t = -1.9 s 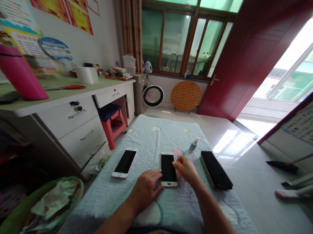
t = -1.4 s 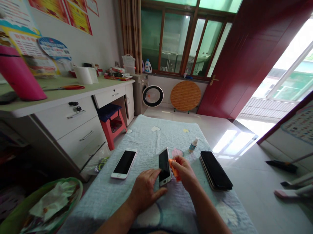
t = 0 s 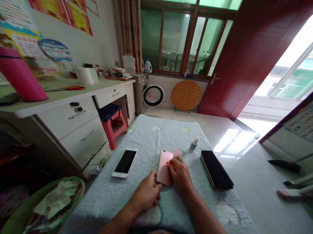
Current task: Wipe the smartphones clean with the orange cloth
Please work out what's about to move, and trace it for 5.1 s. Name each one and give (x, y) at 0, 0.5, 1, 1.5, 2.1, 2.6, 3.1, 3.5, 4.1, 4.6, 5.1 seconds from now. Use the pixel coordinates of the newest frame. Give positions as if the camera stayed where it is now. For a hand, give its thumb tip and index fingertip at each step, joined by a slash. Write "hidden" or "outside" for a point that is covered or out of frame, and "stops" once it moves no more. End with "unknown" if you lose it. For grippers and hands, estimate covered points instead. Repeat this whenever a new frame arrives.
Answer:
orange cloth: (171, 165) (171, 166) (170, 185) (172, 158) (167, 174) (174, 169) (173, 157) (176, 178) (166, 173) (167, 154) (164, 153)
left hand: (161, 185)/(162, 180) (159, 185)/(156, 181) (161, 185)/(156, 184) (162, 185)/(160, 178) (164, 185)/(160, 178) (163, 185)/(160, 177) (163, 185)/(160, 178) (161, 185)/(160, 177) (164, 184)/(160, 178) stops
right hand: (170, 164)/(168, 166) (170, 166)/(167, 168) (168, 185)/(165, 188) (171, 158)/(169, 159) (166, 173)/(164, 178) (174, 168)/(171, 170) (173, 156)/(173, 160) (175, 177)/(173, 183) (166, 171)/(164, 174) (168, 150)/(167, 154) (165, 151)/(164, 152)

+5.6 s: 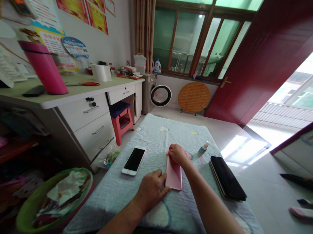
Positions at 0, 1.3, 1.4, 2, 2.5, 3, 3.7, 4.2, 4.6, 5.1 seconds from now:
orange cloth: (169, 153) (176, 155) (172, 154) (165, 169) (168, 181) (176, 156) (173, 153) (176, 155) (168, 155) hidden
left hand: (171, 187)/(168, 181) (172, 187)/(168, 181) (172, 187)/(168, 180) (170, 184)/(165, 169) (167, 186)/(168, 165) (171, 188)/(171, 175) (171, 188)/(170, 176) (170, 188)/(171, 176) (170, 187)/(169, 173) (167, 184)/(166, 162)
right hand: (170, 152)/(169, 152) (177, 153)/(174, 155) (174, 151)/(171, 154) (166, 169)/(164, 174) (167, 181)/(163, 184) (177, 154)/(174, 156) (176, 153)/(172, 156) (178, 154)/(176, 156) (168, 155)/(166, 158) (165, 178)/(164, 180)

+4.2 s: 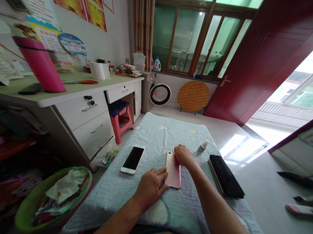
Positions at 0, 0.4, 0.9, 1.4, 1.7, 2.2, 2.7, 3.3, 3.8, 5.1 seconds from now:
orange cloth: (175, 154) (167, 154) hidden hidden hidden hidden (184, 190) (175, 173) (171, 155) (179, 155)
left hand: (169, 186)/(170, 175) (169, 185)/(168, 171) (166, 183)/(165, 161) (162, 182)/(171, 170) (160, 183)/(171, 174) (164, 180)/(172, 172) (159, 182)/(170, 174) (169, 186)/(171, 176) (170, 186)/(170, 175) (166, 186)/(170, 179)
right hand: (177, 153)/(175, 155) (168, 154)/(166, 156) (164, 177)/(163, 179) (165, 185)/(162, 189) (176, 191)/(172, 194) (164, 185)/(161, 185) (186, 189)/(181, 192) (177, 171)/(173, 174) (172, 154)/(169, 156) (179, 154)/(177, 156)

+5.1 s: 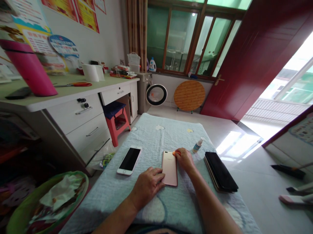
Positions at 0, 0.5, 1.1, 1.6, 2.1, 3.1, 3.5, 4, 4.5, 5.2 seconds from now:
rose-gold smartphone with white front: (170, 168) (169, 169) (169, 169) (170, 168) (169, 163) (179, 158) (181, 163) (210, 164) (222, 170) (221, 170)
orange cloth: (175, 153) (178, 176) (182, 172) (182, 163) (184, 163) (190, 168) stops
left hand: (163, 185)/(166, 178) (162, 183)/(165, 177) (172, 184)/(165, 168) (178, 185)/(170, 160) (168, 177)/(162, 154) (176, 177)/(174, 158) (180, 192)/(186, 171) (164, 179)/(170, 172) (165, 180)/(171, 175) (164, 179)/(171, 175)
right hand: (176, 152)/(174, 155) (178, 176)/(177, 182) (182, 171)/(178, 169) (183, 163)/(180, 164) (181, 163)/(182, 159) (174, 167)/(178, 158) (178, 174)/(187, 156) (207, 170)/(217, 157) (217, 172)/(230, 164) (217, 170)/(229, 164)

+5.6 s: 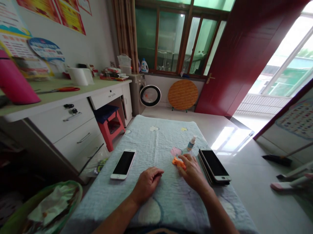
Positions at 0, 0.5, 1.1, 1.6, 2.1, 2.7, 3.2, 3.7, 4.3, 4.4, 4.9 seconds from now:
orange cloth: (179, 163) (176, 163) (177, 163) (177, 163) (177, 163) (176, 163) (177, 163) (179, 163) (176, 162) (173, 164) (169, 173)
white smartphone: (124, 164) (124, 164) (124, 165) (127, 160) (139, 166) (139, 166) (144, 166) (164, 168) (168, 170) (168, 170) (164, 169)
left hand: (160, 176)/(165, 174) (142, 165)/(140, 154) (126, 168)/(118, 156) (125, 162)/(121, 151) (143, 170)/(136, 156) (145, 171)/(141, 159) (145, 170)/(142, 153) (166, 171)/(160, 152) (168, 188)/(164, 160) (168, 186)/(164, 160) (163, 183)/(161, 164)
right hand: (181, 165)/(178, 159) (178, 165)/(174, 163) (178, 166)/(174, 163) (178, 165)/(174, 164) (178, 165)/(174, 164) (178, 165)/(174, 164) (178, 165)/(174, 164) (180, 165)/(176, 163) (176, 162)/(174, 162) (175, 164)/(172, 163) (171, 173)/(166, 173)

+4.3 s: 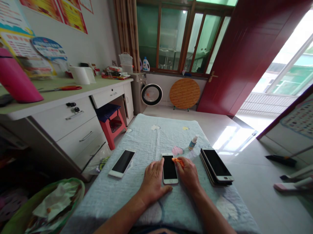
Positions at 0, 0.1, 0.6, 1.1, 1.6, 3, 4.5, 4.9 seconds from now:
orange cloth: (178, 161) (175, 163) (171, 173) (170, 158) (169, 159) (168, 153) (166, 176) (168, 154)
left hand: (169, 188)/(165, 159) (169, 186)/(165, 159) (164, 182)/(163, 163) (164, 182)/(164, 167) (162, 181)/(164, 168) (161, 182)/(164, 168) (162, 181)/(165, 170) (162, 182)/(165, 171)
right hand: (177, 161)/(175, 161) (176, 163)/(174, 163) (172, 172)/(167, 172) (171, 158)/(168, 160) (170, 160)/(166, 161) (168, 152)/(166, 154) (167, 175)/(163, 179) (168, 154)/(166, 157)

